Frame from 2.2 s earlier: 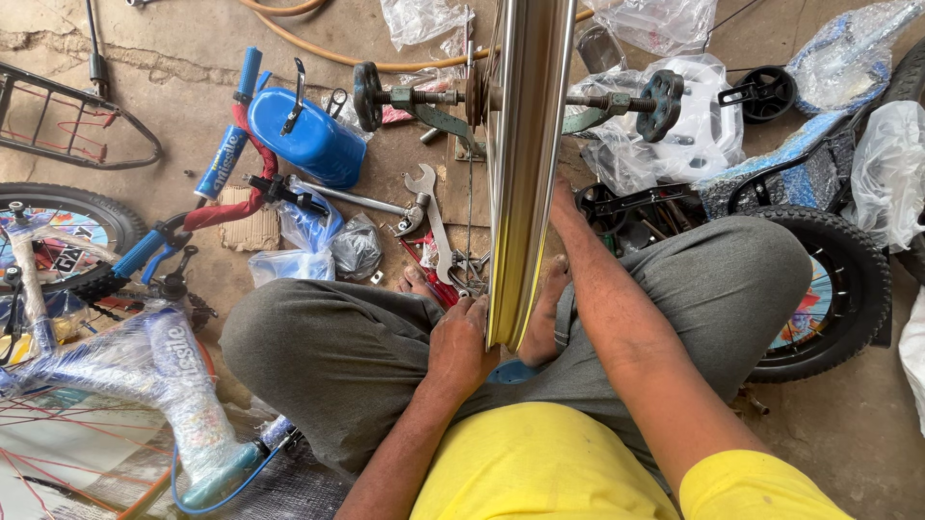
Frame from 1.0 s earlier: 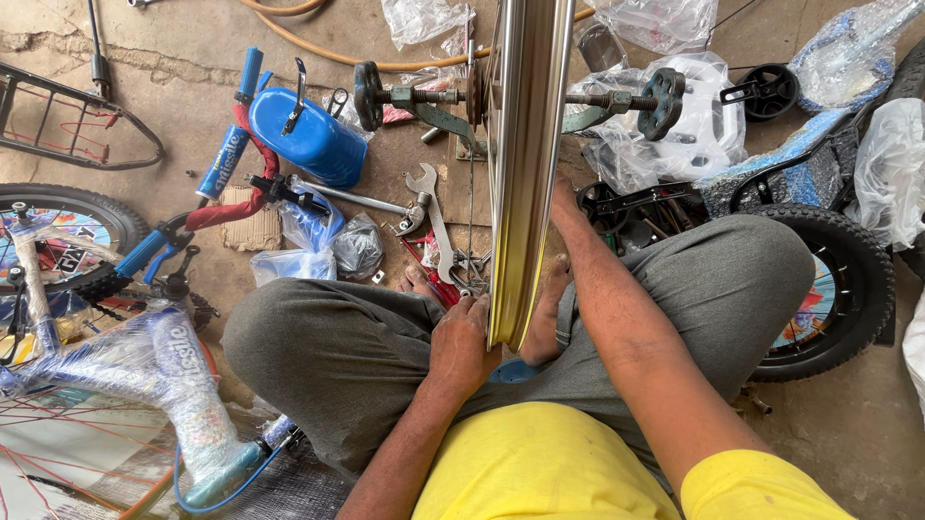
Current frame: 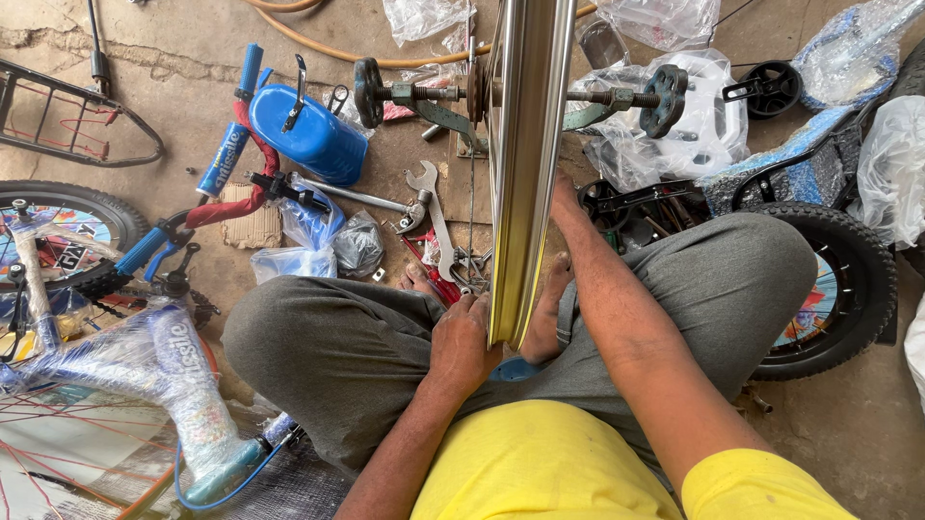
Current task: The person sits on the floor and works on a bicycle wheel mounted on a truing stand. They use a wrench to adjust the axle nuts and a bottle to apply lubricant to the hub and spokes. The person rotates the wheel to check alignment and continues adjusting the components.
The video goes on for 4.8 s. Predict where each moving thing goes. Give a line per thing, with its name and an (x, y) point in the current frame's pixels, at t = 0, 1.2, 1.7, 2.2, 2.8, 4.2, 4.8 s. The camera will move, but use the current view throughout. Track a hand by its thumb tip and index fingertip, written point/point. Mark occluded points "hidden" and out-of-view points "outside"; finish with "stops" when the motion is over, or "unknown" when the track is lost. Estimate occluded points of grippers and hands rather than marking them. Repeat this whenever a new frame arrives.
silver spoked bicycle wheel: (523, 144) (533, 154) (523, 166) (496, 151) (537, 93) (525, 85) (538, 100)
small round metal spoke wrench: hidden hidden hidden (597, 194) hidden hidden (616, 41)
left hand: (493, 343)/(485, 298) (527, 359)/(506, 346) (471, 366)/(490, 346) (472, 318)/(486, 339) (528, 176)/(518, 184) (510, 144)/(509, 96) (522, 141)/(503, 84)
right hand: (531, 159)/(524, 173) (542, 196)/(542, 175) (534, 204)/(530, 197) (594, 191)/(586, 173) (547, 157)/(556, 124) (544, 136)/(509, 116) (637, 71)/(628, 50)

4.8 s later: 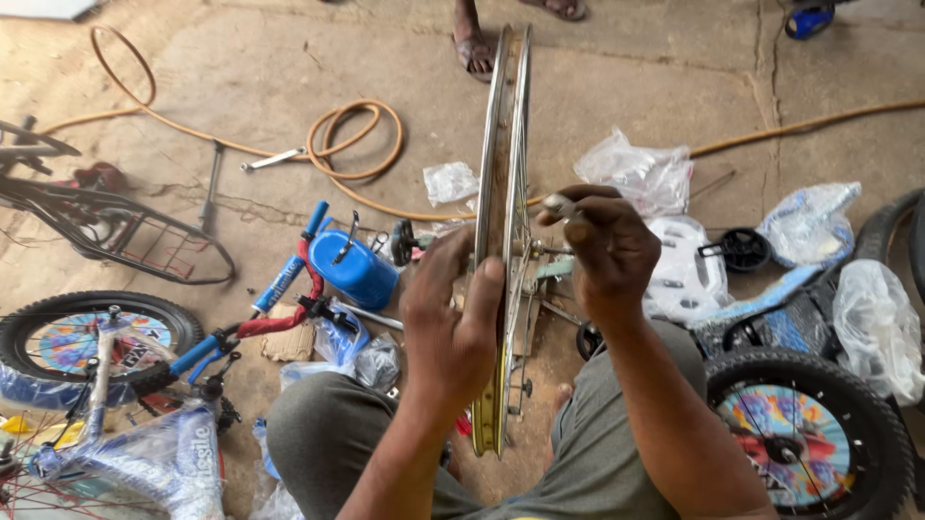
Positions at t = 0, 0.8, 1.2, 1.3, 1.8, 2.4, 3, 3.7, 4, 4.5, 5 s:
small round metal spoke wrench: (558, 208) (505, 284) hidden hidden hidden (515, 253) (509, 262) (503, 274) hidden hidden hidden
left hand: (492, 261)/(484, 229) (478, 272)/(467, 238) (482, 272)/(473, 239) (485, 272)/(476, 241) (487, 269)/(478, 237) (484, 267)/(474, 222) (479, 263)/(474, 223) (473, 260)/(467, 229) (480, 296)/(482, 266) (487, 281)/(484, 240) (489, 282)/(483, 242)
right hand: (572, 225)/(566, 213) (514, 302)/(493, 277) (510, 270)/(482, 264) (504, 266)/(476, 261) (528, 251)/(521, 241) (525, 260)/(509, 242) (493, 257)/(466, 237) (465, 271)/(483, 260) (495, 295)/(498, 277) (500, 292)/(494, 274) (511, 316)/(498, 256)

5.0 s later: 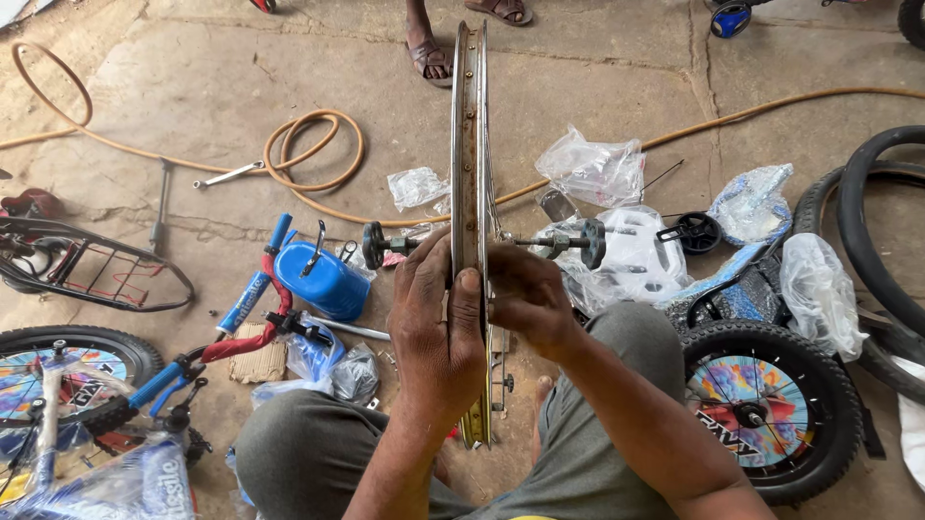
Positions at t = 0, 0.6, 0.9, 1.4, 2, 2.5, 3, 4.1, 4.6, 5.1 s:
silver spoked bicycle wheel: (471, 231) (471, 232) (475, 243) (474, 257) (473, 245) (473, 241) (474, 258) stops
small round metal spoke wrench: hidden hidden (485, 257) hidden hidden hidden (528, 215) (534, 223) stops
left hand: (467, 274)/(458, 235) (465, 271)/(456, 238) (458, 234)/(456, 210) (458, 210)/(455, 189) (463, 233)/(455, 207) (466, 166)/(449, 124) (467, 189)/(451, 132) (473, 326)/(464, 322) stops
right hand: (491, 308)/(473, 251) (484, 288)/(482, 267) (451, 238)/(479, 247) (473, 228)/(462, 212) (467, 248)/(469, 230) (503, 252)/(503, 238) (523, 225)/(532, 218) (529, 234)/(537, 227) stops

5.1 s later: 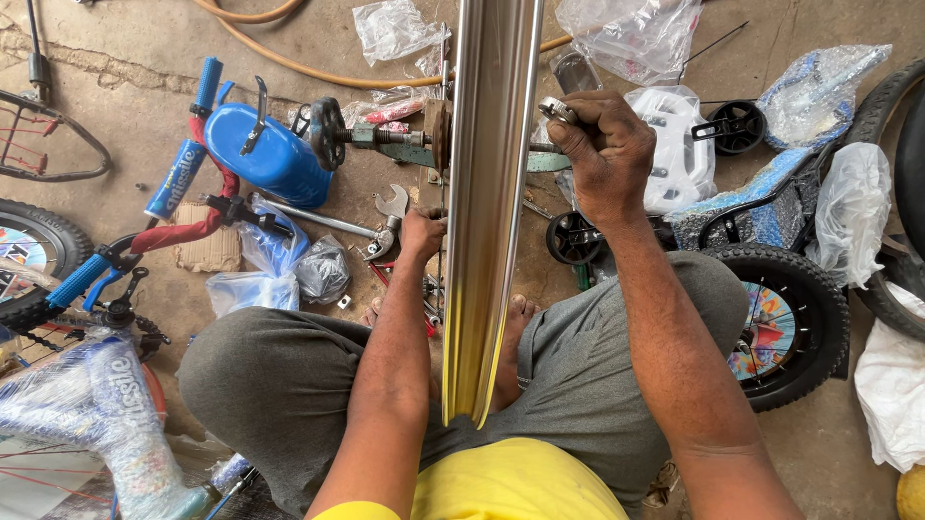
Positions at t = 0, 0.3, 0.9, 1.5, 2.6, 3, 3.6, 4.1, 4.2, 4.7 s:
silver spoked bicycle wheel: (487, 166) (487, 166) (487, 166) (487, 166) (462, 148) (453, 138) (453, 138) (431, 122) (431, 120) (453, 126)
small round metal spoke wrench: (558, 111) (556, 110) (557, 111) (702, 102) (523, 113) (599, 86) (609, 147) (580, 81) (578, 85) (615, 105)
dark green truing stand knob: (634, 151) (634, 151) (634, 151) (634, 151) (634, 151) (626, 153) (616, 155) (610, 157) (612, 157) hidden
left hand: (456, 217)/(448, 210) (455, 215)/(446, 211) (455, 215)/(444, 211) (348, 145)/(359, 143) (406, 98)/(396, 58) (371, 94)/(358, 95) (371, 114)/(363, 132) (418, 179)/(431, 184) (427, 190)/(447, 196) (474, 192)/(471, 197)
right hand: (551, 125)/(560, 117) (551, 124)/(560, 116) (552, 126)/(560, 117) (674, 136)/(670, 112) (527, 135)/(529, 146) (570, 115)/(585, 115) (587, 128)/(596, 133) (556, 116)/(570, 119) (557, 116)/(569, 120) (602, 119)/(609, 119)

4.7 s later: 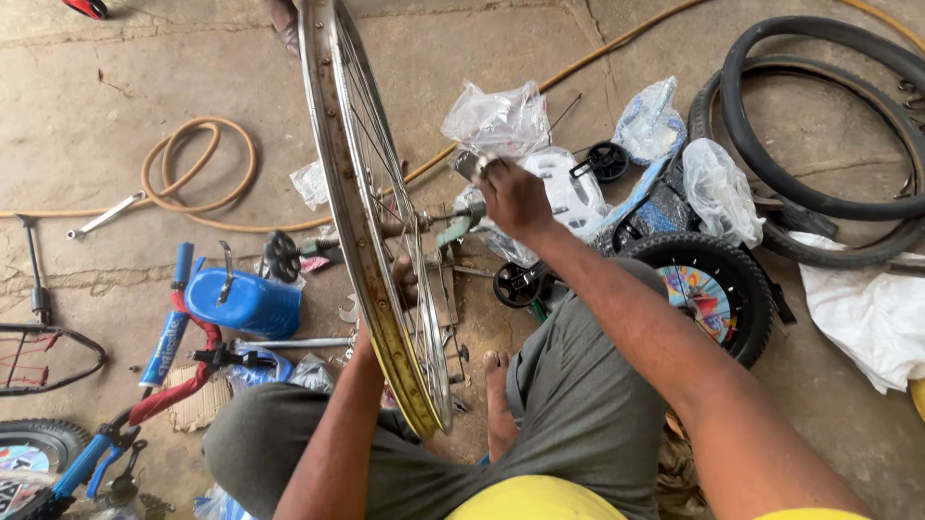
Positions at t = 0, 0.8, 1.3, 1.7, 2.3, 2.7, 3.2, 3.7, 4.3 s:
silver spoked bicycle wheel: (379, 221) (376, 217) (395, 221) (402, 219) (371, 223) (353, 227) (348, 220) (388, 232) (402, 234)
small round metal spoke wrench: (484, 166) (486, 177) (496, 165) (482, 160) (471, 166) (470, 164) (460, 167) (494, 182) (503, 192)
left hand: (404, 260)/(406, 266) (384, 252)/(396, 251) (397, 266)/(406, 269) (402, 258)/(403, 243) (390, 266)/(401, 266) (390, 272)/(401, 273) (388, 270)/(397, 267) (398, 281)/(402, 278) (404, 269)/(412, 270)
right hand: (479, 178)/(485, 177) (476, 186)/(472, 176) (492, 176)/(485, 175) (477, 183)/(480, 178) (472, 187)/(481, 180) (466, 181)/(469, 181) (455, 191)/(462, 184) (490, 191)/(484, 180) (480, 181)/(486, 181)

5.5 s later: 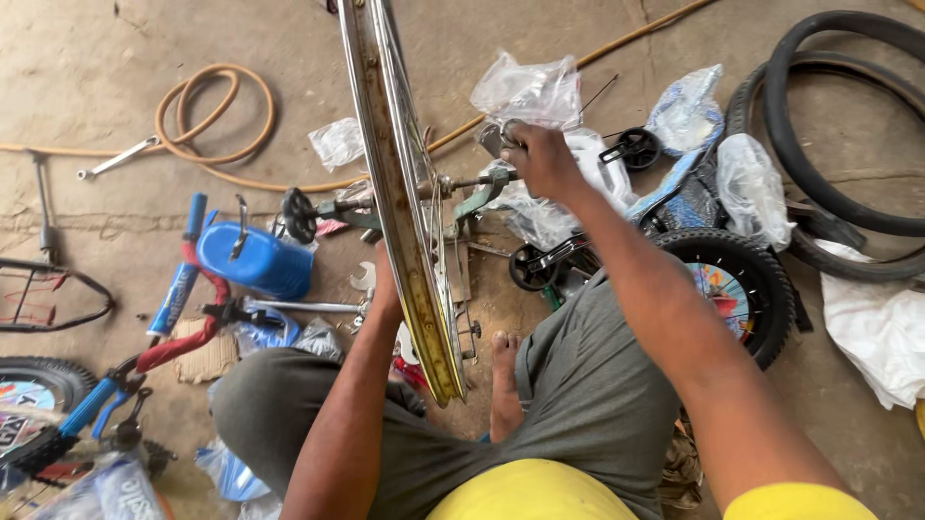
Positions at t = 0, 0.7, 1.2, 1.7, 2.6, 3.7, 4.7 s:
silver spoked bicycle wheel: (405, 188) (385, 180) (384, 179) (401, 192) (412, 198) (404, 196) (410, 216)
small round metal spoke wrench: (512, 134) (502, 134) (496, 134) (502, 137) (510, 130) (494, 154) (477, 141)
left hand: (413, 236)/(422, 246) (420, 228)/(427, 247) (420, 228)/(421, 252) (409, 228)/(421, 236) (349, 182)/(333, 166) (385, 219)/(368, 171) (385, 216)/(382, 185)
right hand: (507, 155)/(508, 143) (499, 154)/(498, 151) (490, 157)/(497, 159) (503, 157)/(507, 153) (502, 148)/(510, 148) (481, 171)/(491, 166) (456, 159)/(471, 163)

